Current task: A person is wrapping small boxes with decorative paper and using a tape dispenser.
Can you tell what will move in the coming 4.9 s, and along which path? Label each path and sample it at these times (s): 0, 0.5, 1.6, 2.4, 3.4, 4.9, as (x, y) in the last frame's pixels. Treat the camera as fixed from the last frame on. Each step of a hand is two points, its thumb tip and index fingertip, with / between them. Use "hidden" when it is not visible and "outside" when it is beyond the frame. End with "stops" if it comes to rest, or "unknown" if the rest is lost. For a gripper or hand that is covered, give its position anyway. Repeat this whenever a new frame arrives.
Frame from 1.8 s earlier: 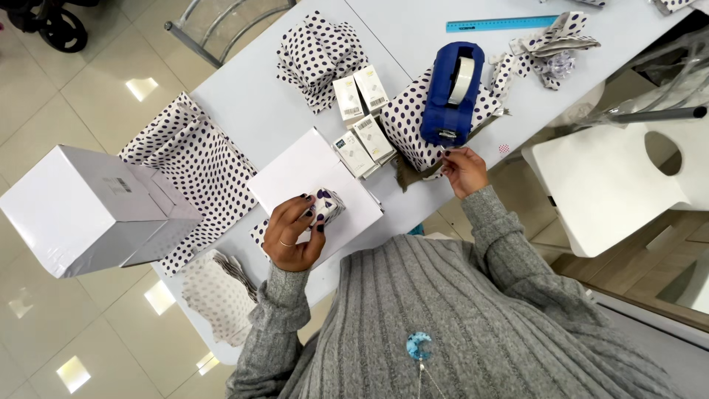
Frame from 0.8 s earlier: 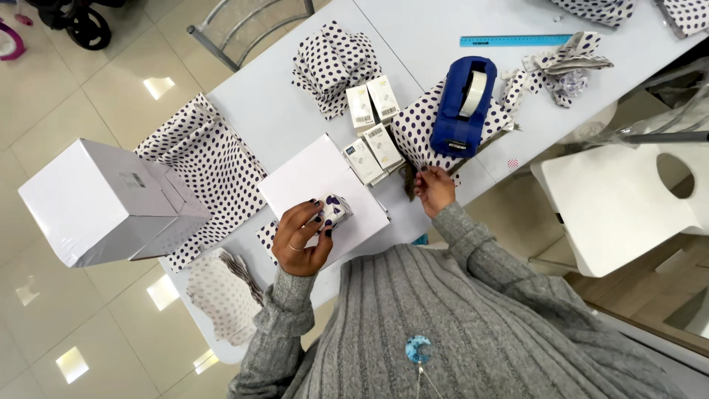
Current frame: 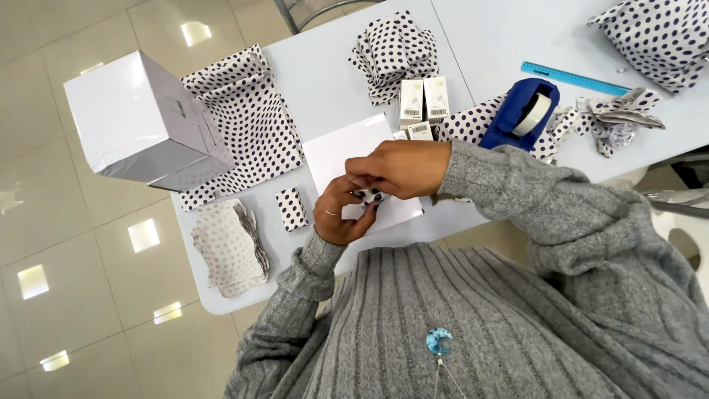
small box wrapped in polka-dot paper: (369, 196) (376, 188) (372, 193) (296, 265) (273, 214) (273, 214)
polka-dot wrapping paper sheet: (226, 248) (226, 248) (226, 248) (226, 248) (226, 248) (211, 246)
left hand: (377, 200)/(362, 200) (379, 200)/(374, 205) (368, 204)/(358, 186) (285, 264)/(274, 247) (260, 231)/(249, 217) (246, 255)/(243, 246)
right hand: (375, 186)/(367, 183) (385, 185)/(389, 177) (383, 185)/(360, 167) (386, 279)/(376, 277) (357, 263)/(349, 262) (358, 265)/(350, 265)

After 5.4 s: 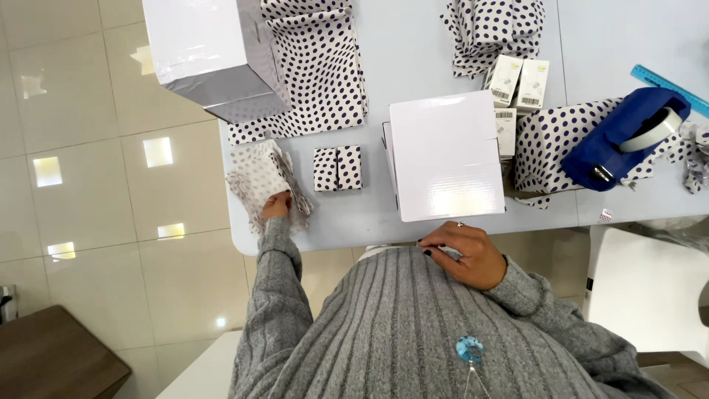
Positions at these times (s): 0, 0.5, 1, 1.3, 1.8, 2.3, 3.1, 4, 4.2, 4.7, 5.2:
small white product box: (504, 79) (504, 79) (504, 79) (504, 75) (495, 70) (449, 150) (428, 159) (440, 161) (441, 162) (448, 160) (444, 156)
polka-dot wrapping paper sheet: (257, 180) (263, 175) (288, 138) (458, 146) (456, 149) (457, 152) (429, 157) (454, 149) (455, 151) (451, 149) (445, 151)
left hand: (286, 191)/(288, 195) (283, 183)/(288, 185) (325, 151)/(311, 153) (473, 193)/(468, 178) (454, 177)/(441, 154) (419, 182)/(391, 137) (391, 182)/(378, 162) (445, 198)/(451, 151) (437, 177)/(444, 143) (452, 175)/(442, 139) (446, 170)/(449, 147)
right hand: (428, 249)/(421, 245) (429, 246)/(422, 242) (519, 152)/(517, 142) (498, 99)/(498, 64) (482, 88)/(498, 53) (465, 189)/(466, 138) (434, 204)/(431, 147) (439, 197)/(451, 131) (439, 199)/(448, 129) (488, 163)/(497, 165) (450, 195)/(457, 181)

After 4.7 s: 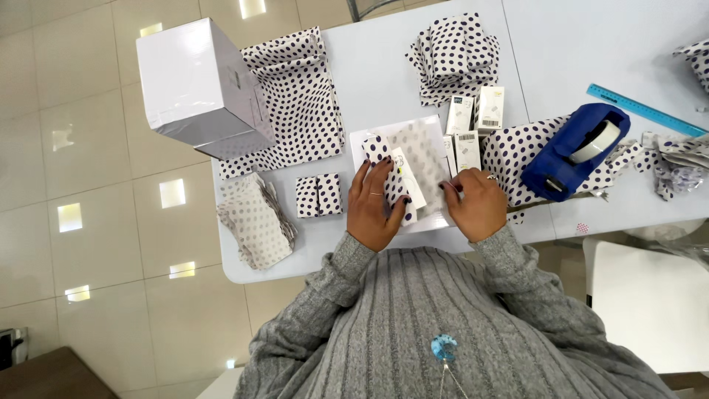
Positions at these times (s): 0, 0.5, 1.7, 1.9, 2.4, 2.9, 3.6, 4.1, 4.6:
strip of clear tape: hidden hidden (567, 172) (553, 184) (542, 194) (538, 192) (492, 191) (391, 163) hidden
left hand: (405, 196)/(392, 164) (399, 192)/(400, 170) (397, 186)/(395, 179) (397, 186)/(396, 179) (398, 184)/(397, 177) (398, 184)/(398, 177) (407, 186)/(400, 176) (407, 196)/(385, 163) (406, 196)/(376, 153)
right hand: (445, 184)/(454, 186) (404, 214)/(408, 202) (566, 182)/(565, 179) (557, 190)/(556, 192) (538, 199)/(539, 198) (543, 193)/(539, 195) (494, 188)/(496, 188) (398, 173)/(390, 160) (418, 188)/(416, 175)

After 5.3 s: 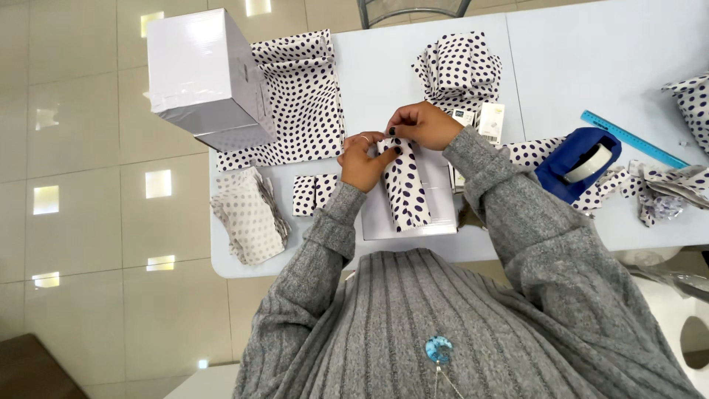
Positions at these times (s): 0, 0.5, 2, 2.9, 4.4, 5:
left hand: (397, 151)/(385, 141) (392, 146)/(386, 134) (387, 153)/(377, 125) (385, 145)/(383, 131) (371, 144)/(377, 121) (387, 190)/(381, 173)
right hand: (391, 129)/(385, 131) (399, 141)/(390, 130) (392, 135)/(384, 134) (394, 139)/(387, 133) (427, 146)/(410, 117) (422, 197)/(424, 172)

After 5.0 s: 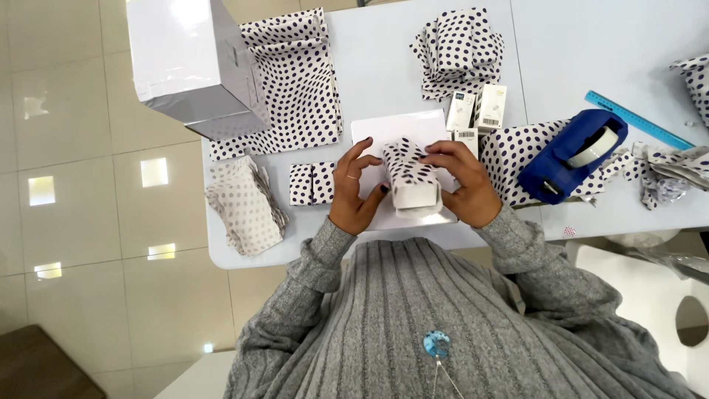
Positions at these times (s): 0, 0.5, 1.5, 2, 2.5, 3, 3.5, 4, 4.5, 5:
small white product box: (411, 178) (416, 183) (419, 218) (420, 233) (412, 205) (392, 160) (391, 159) (411, 206) (423, 221) (428, 233)
polka-dot wrapping paper sheet: (410, 172) (416, 189) (419, 218) (420, 233) (412, 205) (392, 160) (391, 159) (411, 206) (423, 221) (428, 233)
left hand: (386, 180)/(379, 163) (402, 210)/(389, 191) (403, 236)/(400, 228) (406, 241)/(411, 237) (398, 217)/(367, 190) (367, 156)/(356, 128) (386, 178)/(331, 126) (423, 237)/(378, 224) (420, 239)/(408, 230) (414, 249)/(405, 271)
right hand: (422, 186)/(424, 160) (422, 205)/(445, 170) (428, 231)/(437, 218) (435, 243)/(439, 239) (446, 253)/(472, 205) (425, 193)/(418, 166) (426, 192)/(433, 180) (441, 235)/(460, 207) (446, 240)/(447, 216) (448, 244)/(468, 252)

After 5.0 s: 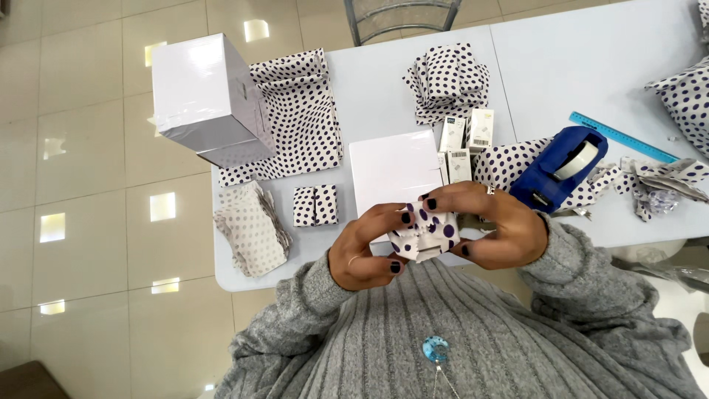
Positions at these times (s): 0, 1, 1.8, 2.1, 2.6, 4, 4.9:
small white product box: (423, 231) (427, 222) (481, 225) (482, 227) (489, 231) (487, 234) (476, 235)
polka-dot wrapping paper sheet: (423, 231) (427, 222) (481, 225) (482, 227) (489, 231) (487, 234) (476, 235)
strip of clear tape: hidden hidden hidden (558, 187) (536, 206) (519, 225) (482, 223)
left hand: (412, 249)/(404, 265) (421, 228)/(434, 233) (465, 236)/(483, 233) (464, 236)/(483, 234) (471, 240)/(491, 237) (464, 241)/(485, 242) (450, 239)/(474, 238)
right hand: (442, 240)/(461, 246) (450, 235)/(442, 220) (560, 194)/(559, 196) (558, 195)/(553, 193) (530, 211)/(529, 209) (540, 223)/(567, 175) (491, 231)/(495, 224)

